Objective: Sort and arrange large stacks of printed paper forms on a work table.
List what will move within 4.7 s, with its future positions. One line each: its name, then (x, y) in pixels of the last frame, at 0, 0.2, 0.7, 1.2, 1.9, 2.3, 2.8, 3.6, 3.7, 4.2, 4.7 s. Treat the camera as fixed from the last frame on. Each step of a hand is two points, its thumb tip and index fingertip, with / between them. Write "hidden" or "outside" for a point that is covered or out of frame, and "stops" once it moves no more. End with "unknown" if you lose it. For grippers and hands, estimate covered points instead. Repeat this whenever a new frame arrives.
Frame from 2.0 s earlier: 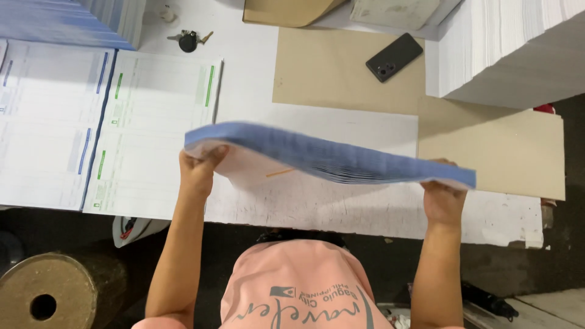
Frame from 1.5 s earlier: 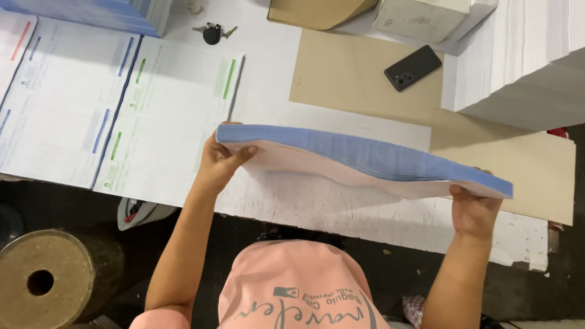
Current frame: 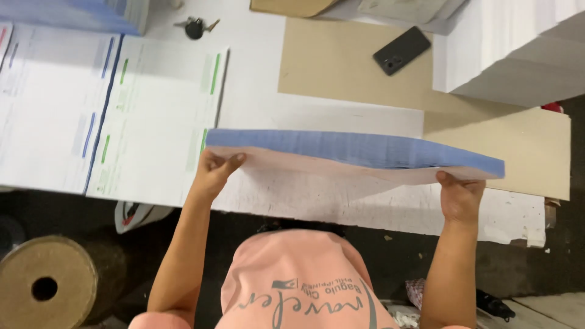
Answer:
thick stack of orange-printed forms with blue edges: (352, 157) (349, 160) (325, 168) (321, 163) (325, 166) (319, 162) (352, 165) (366, 159) (370, 154) (379, 156) (484, 184)
left hand: (241, 158)/(243, 152) (248, 163)/(241, 145) (265, 140)/(257, 138) (369, 140)/(363, 113) (277, 108)/(253, 91) (334, 149)/(316, 123) (266, 133)/(266, 127) (272, 146)/(265, 128) (274, 150)/(265, 126) (294, 158)/(286, 147) (420, 177)/(409, 168)
right hand: (438, 174)/(452, 160) (414, 180)/(431, 156) (385, 168)/(392, 162) (384, 162)/(389, 156) (384, 163)/(389, 157) (384, 163)/(389, 156) (427, 179)/(439, 164) (441, 184)/(463, 166) (436, 187)/(460, 167) (453, 193)/(462, 182) (549, 202)/(553, 198)

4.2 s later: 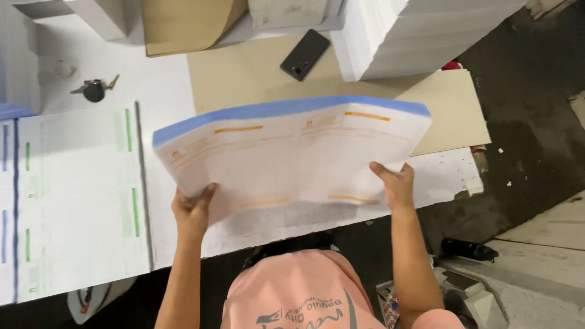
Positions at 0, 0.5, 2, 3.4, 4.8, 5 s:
thick stack of orange-printed forms with blue edges: (294, 155) (432, 135) (423, 120) (431, 110) (334, 171) (334, 171)
left hand: (213, 185)/(203, 177) (343, 160)/(333, 155) (354, 122)/(337, 104) (346, 116)/(333, 99) outside outside
right hand: (374, 165)/(380, 152) (464, 141)/(468, 136) (443, 126)/(464, 111) (443, 135)/(456, 118) (196, 318)/(186, 311) outside

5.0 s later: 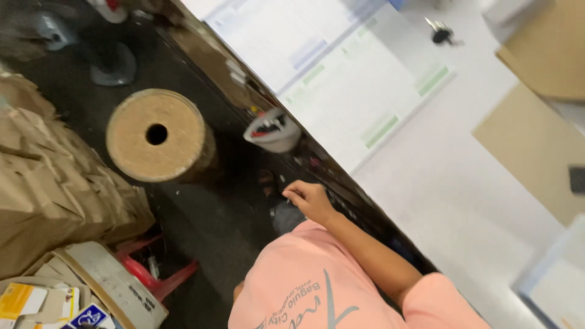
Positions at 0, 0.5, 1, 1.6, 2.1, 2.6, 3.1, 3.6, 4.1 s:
large brown roll with a center hole: (157, 135) (157, 135) (151, 123) (155, 136) (138, 124) (126, 92) (95, 34) stops
left hand: (245, 274)/(246, 274) (171, 201)/(159, 196) (171, 133)/(158, 125) (193, 150)/(173, 153) (181, 142)/(161, 146) (166, 107)/(162, 113) (148, 68)/(145, 77) (106, 62)/(106, 67) (51, 76)/(56, 84)
right hand: (286, 195)/(288, 190) (191, 95)/(200, 104) (253, 136)/(258, 141) (247, 99)/(250, 104) (276, 98)/(279, 102) (229, 13)/(230, 17) (176, 9)/(181, 8) outside outside

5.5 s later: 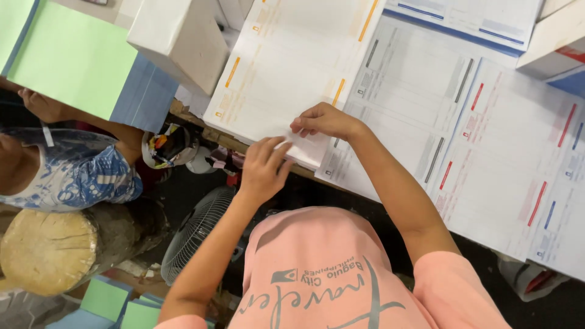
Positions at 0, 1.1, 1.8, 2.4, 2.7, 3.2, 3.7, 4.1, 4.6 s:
set of loose forms with orange-printed top sheet: (297, 69) (300, 61) (298, 63) (299, 66) (298, 66) (299, 67) (296, 75) (293, 68) (293, 53)
left hand: (285, 156)/(282, 140) (303, 133)/(301, 141) (309, 144)/(303, 149) (307, 160)/(311, 141) (299, 138)/(299, 141) (309, 163)/(310, 145) (265, 153)/(272, 144) (231, 149)/(229, 135) (280, 153)/(286, 136)
right hand: (295, 123)/(295, 131) (331, 157)/(325, 155) (325, 147)/(319, 152) (321, 149)/(319, 138) (320, 154)/(327, 132) (323, 147)/(321, 142) (299, 152)/(306, 136) (281, 139)/(285, 140) (315, 120)/(301, 106)

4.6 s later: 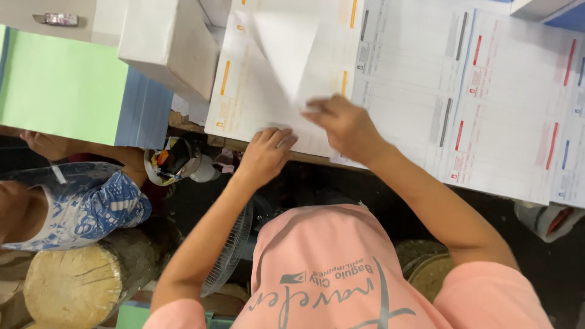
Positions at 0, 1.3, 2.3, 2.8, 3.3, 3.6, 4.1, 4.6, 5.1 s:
set of loose forms with orange-printed top sheet: (288, 50) (465, 101) (525, 125) (548, 112) outside outside outside outside outside
set of loose forms with orange-printed top sheet: (261, 96) (360, 97) (409, 93) (474, 61) (485, 117) (519, 119) (525, 106) (533, 112) outside
left hand: (289, 155)/(292, 136) (378, 153)/(404, 142) (415, 167)/(411, 163) (454, 127)/(447, 124) (519, 204)/(529, 196) (538, 188)/(538, 186) (529, 185)/(525, 180) (524, 171)/(511, 171) outside
right hand: (322, 116)/(306, 104) (495, 130)/(493, 127) (493, 197)/(499, 201) (540, 175)/(541, 181) outside outside outside outside outside

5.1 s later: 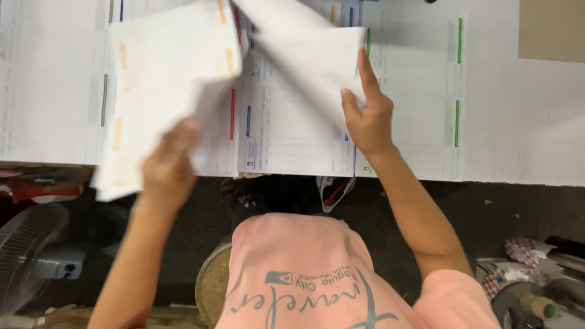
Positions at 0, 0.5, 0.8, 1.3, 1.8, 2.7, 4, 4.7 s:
set of loose forms with orange-printed top sheet: (311, 59) (361, 105) (401, 89) (393, 94) (412, 99) (397, 108) (393, 103) (465, 56)
set of loose forms with orange-printed top sheet: (165, 96) (257, 101) (282, 87) (281, 87) (282, 89) (299, 105) (370, 101) (465, 56)
left hand: (176, 150)/(194, 125) (282, 185)/(292, 175) (294, 172)/(297, 165) (290, 160)/(291, 155) (284, 151)/(277, 150) (338, 190)/(340, 186) (367, 171)/(374, 163) (284, 163)/(283, 150)
right hand: (345, 90)/(360, 54) (372, 184)/(370, 176) (393, 172)/(396, 163) (403, 157)/(409, 164) (430, 146)/(431, 148) (386, 183)/(382, 174) (405, 171)/(402, 160) (478, 136)/(498, 109)

